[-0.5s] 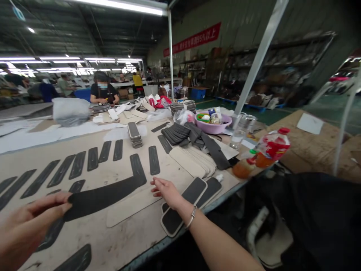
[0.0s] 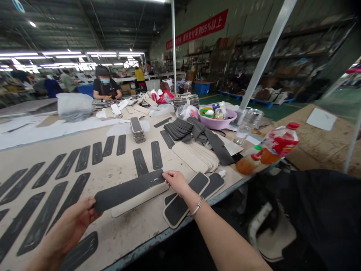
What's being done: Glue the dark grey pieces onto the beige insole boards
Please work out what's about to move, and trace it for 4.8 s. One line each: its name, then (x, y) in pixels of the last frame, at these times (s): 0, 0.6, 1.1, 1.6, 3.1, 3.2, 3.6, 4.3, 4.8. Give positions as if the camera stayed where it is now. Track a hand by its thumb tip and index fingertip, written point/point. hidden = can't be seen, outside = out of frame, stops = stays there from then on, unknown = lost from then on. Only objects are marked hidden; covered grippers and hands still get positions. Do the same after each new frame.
dark grey strip: (130, 190) (142, 196) (146, 195) (142, 196) (143, 196) stops
left hand: (100, 201)/(99, 197) (118, 204)/(113, 205) stops
right hand: (163, 175)/(161, 177) (166, 181)/(168, 179) (167, 184)/(169, 182) (166, 184)/(169, 182) (166, 184)/(169, 181) (166, 184)/(169, 182) (166, 184)/(168, 182) (166, 185)/(168, 184) (166, 184)/(167, 185)

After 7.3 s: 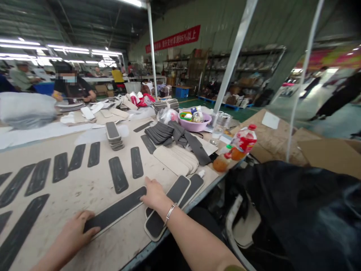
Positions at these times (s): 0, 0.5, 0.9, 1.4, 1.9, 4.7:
dark grey strip: (116, 212) (138, 198) (169, 204) (160, 213) stops
beige insole board: (117, 214) (139, 201) (169, 206) (161, 215) stops
dark grey strip: (23, 230) (23, 230) (23, 230) (23, 230) outside (123, 204)
beige insole board: hidden hidden hidden (175, 163) hidden (127, 209)
left hand: (98, 225)/(96, 216) (120, 204)/(119, 210) (152, 208)/(150, 219) (108, 227)/(111, 224) outside unknown
right hand: (142, 200)/(146, 180) (166, 171)/(160, 169) (184, 169)/(187, 163) (183, 173)/(187, 168) unknown

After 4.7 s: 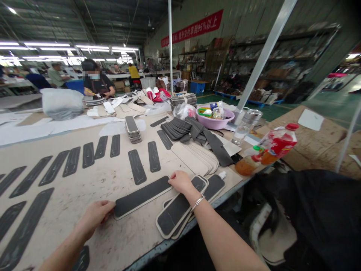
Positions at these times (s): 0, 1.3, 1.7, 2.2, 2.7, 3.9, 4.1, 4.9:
right hand: (171, 182)/(170, 181) (173, 184)/(171, 182) (173, 185)/(172, 182) (172, 185)/(172, 182) (172, 184)/(171, 181) (173, 185)/(171, 182) (173, 185)/(171, 181) (163, 183)/(162, 176)

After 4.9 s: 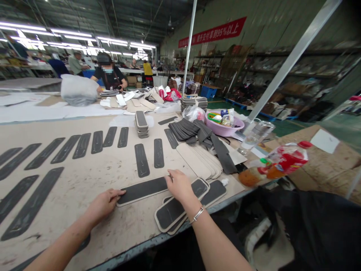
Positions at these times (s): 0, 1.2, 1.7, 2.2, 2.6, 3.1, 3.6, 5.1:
dark grey strip: (143, 190) (148, 189) (144, 191) (151, 194) (157, 194) (159, 197) (160, 198) (181, 197)
beige insole board: (144, 192) (148, 192) (145, 193) (152, 197) (157, 197) (159, 199) (160, 200) (181, 199)
left hand: (119, 197)/(125, 194) (138, 208)/(135, 189) (123, 200)/(121, 186) (129, 192)/(127, 195) (130, 196)/(128, 197) (131, 199)/(129, 200) (132, 200)/(130, 202) (157, 205)/(157, 200)
right hand: (166, 179)/(165, 172) (161, 194)/(163, 179) (166, 183)/(169, 171) (172, 169)/(169, 166) (176, 173)/(173, 166) (176, 171)/(175, 172) (176, 171)/(178, 174) (191, 170)/(190, 171)

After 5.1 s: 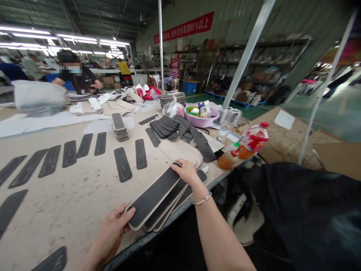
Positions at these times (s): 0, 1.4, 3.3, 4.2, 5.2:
dark grey strip: (155, 196) (163, 200) stops
beige insole board: (156, 198) (164, 202) stops
dark grey strip: (122, 164) (122, 164) (106, 187) (128, 192) (133, 192)
left hand: (136, 208)/(139, 203) (125, 208)/(127, 207) (48, 196)/(43, 193) (97, 195)/(96, 204) (102, 203)/(100, 211)
right hand: (171, 166)/(171, 168) (183, 168)/(188, 162) (144, 174)/(142, 173) (160, 181)/(159, 176) (161, 184)/(160, 181)

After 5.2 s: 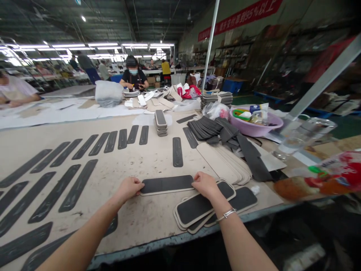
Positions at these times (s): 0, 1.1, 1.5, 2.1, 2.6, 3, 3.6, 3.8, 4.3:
beige insole board: (167, 188) (167, 186) (165, 186) (167, 188) (169, 185) (168, 184) (170, 184) (169, 186) (187, 194)
left hand: (143, 185)/(141, 191) (144, 185)/(141, 191) (144, 185)/(139, 188) (182, 202)/(178, 181) (153, 196)/(154, 178) (153, 195)/(154, 178) (151, 186)/(152, 178) (151, 186)/(149, 181) (166, 182)/(158, 185)
right hand: (196, 185)/(195, 181) (196, 184)/(194, 180) (196, 184)/(192, 182) (194, 185)/(192, 183) (195, 177)/(194, 181) (169, 198)/(174, 179) (188, 184)/(191, 165) (185, 181)/(191, 167) (203, 168)/(206, 175)

